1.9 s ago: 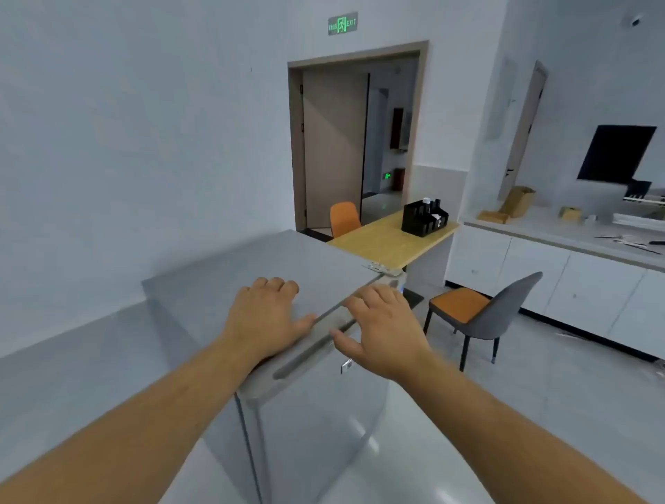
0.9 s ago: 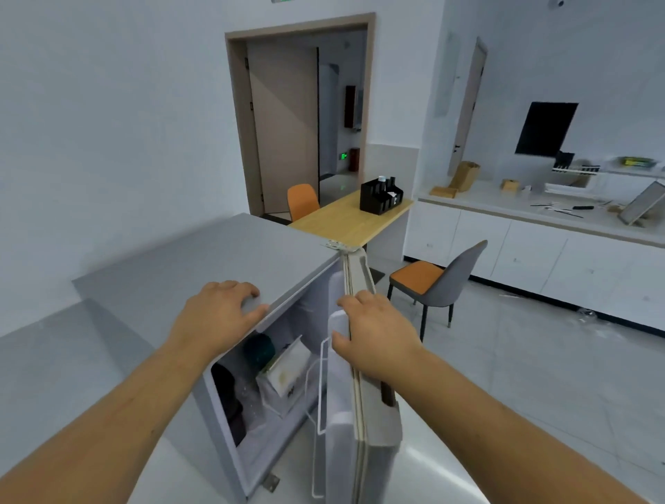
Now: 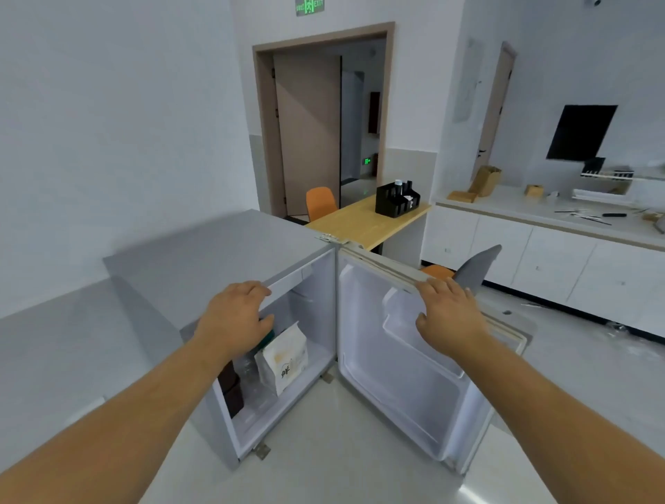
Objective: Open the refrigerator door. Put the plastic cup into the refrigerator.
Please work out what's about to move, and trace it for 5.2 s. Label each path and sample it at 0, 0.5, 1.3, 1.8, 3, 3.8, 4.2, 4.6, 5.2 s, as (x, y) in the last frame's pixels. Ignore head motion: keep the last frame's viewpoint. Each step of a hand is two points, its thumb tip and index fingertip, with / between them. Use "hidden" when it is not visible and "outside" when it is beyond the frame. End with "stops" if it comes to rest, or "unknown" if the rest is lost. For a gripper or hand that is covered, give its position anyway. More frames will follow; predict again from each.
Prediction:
gray mini refrigerator door: (410, 358) (344, 326) stops
white carton with yellow label: (283, 358) (282, 349) (296, 336) (288, 325) stops
clear plastic cup: hidden hidden hidden (268, 379) (272, 372) (271, 374) (258, 388) (253, 397) (250, 395)
left hand: (270, 314)/(266, 291) (284, 366)/(270, 356) (308, 362)/(300, 346) (274, 393)/(274, 392) (269, 379)/(267, 383) (270, 382)/(267, 385) (261, 381)/(259, 376) (263, 394)/(262, 391) (261, 384)/(264, 384)
right hand: (427, 312)/(419, 282) (292, 345)/(293, 347) (297, 319)/(294, 314) (261, 358)/(267, 352) (268, 376)/(279, 362) (270, 384)/(280, 361) (263, 391)/(258, 370) (257, 398)/(255, 393) (237, 377)/(241, 348)

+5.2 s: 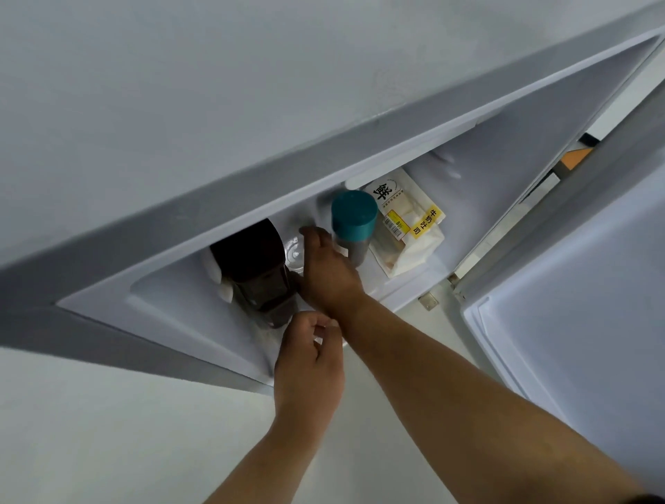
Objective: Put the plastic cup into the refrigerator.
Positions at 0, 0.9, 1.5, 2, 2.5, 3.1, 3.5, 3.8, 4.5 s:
clear plastic cup: (309, 334) (303, 327) hidden hidden hidden hidden hidden (313, 306) (374, 277)
clear plastic cup: (298, 256) (313, 283) (336, 292) (334, 288) (340, 293) (349, 300) (354, 292) (376, 273) (376, 273)
left hand: (331, 322)/(337, 325) (362, 354)/(353, 344) (341, 367)/(344, 345) (316, 376)/(322, 355) (334, 374)/(337, 360) (325, 372)/(331, 358) (330, 361)/(335, 320) (320, 346)/(322, 310) (378, 288)/(380, 254)
right hand: (292, 274)/(305, 230) (325, 301)/(319, 268) (333, 322)/(346, 280) (323, 319)/(346, 275) (310, 261)/(301, 245) (345, 322)/(354, 287) (343, 306)/(360, 264) (347, 336)/(353, 292) (372, 293)/(383, 262)

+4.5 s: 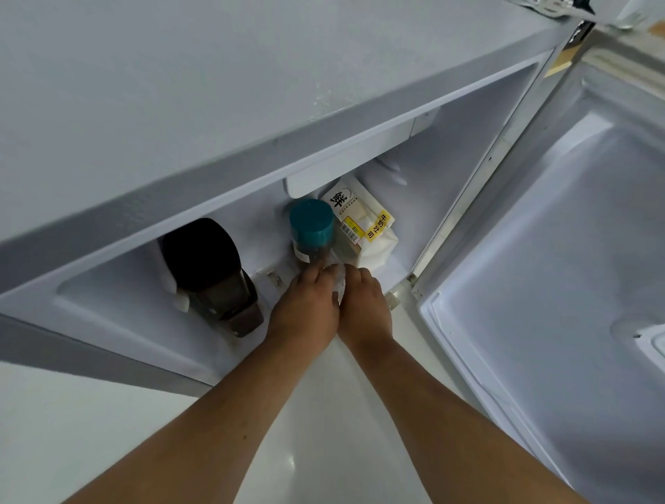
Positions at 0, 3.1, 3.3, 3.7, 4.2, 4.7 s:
clear plastic cup: (332, 281) (326, 286) (326, 286) (326, 286) (350, 284) (407, 374)
clear plastic cup: (328, 271) (328, 271) (328, 271) (328, 271) (328, 271) (357, 285)
dark brown lidded container: (206, 265) (290, 250) (290, 264) stops
dark brown lidded container: (238, 314) hidden (245, 284) (253, 290) stops
right hand: (333, 296)/(342, 266) (249, 294)/(238, 264) (342, 278)/(344, 269) (352, 267)/(363, 268) (346, 299)/(362, 253) (391, 401)/(419, 354)

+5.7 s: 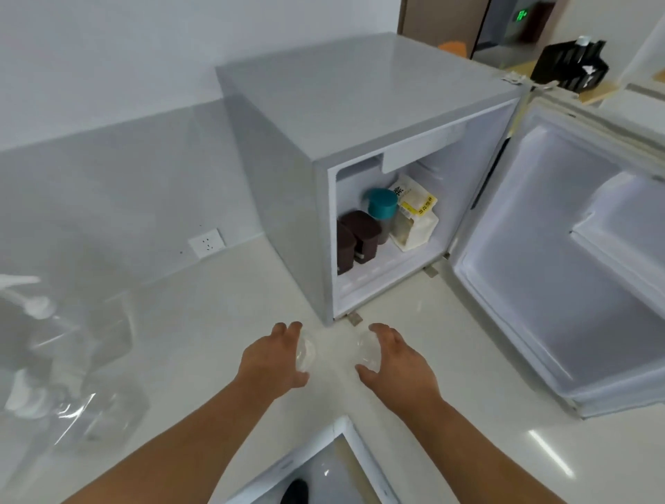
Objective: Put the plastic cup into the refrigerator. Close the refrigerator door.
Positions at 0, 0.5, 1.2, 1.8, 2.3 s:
gray mini refrigerator door: (577, 260) (577, 260) (577, 260) (553, 284) (440, 265)
clear plastic cup: (366, 350) (282, 330) hidden hidden hidden
clear plastic cup: (302, 351) (258, 342) hidden hidden hidden
left hand: (309, 375)/(294, 324) (261, 365)/(255, 321) (378, 279)/(375, 266) (409, 120)/(402, 105) (400, 112)/(406, 110)
right hand: (357, 365)/(373, 328) (289, 350)/(304, 320) (406, 289)/(425, 265) outside (494, 209)/(469, 193)

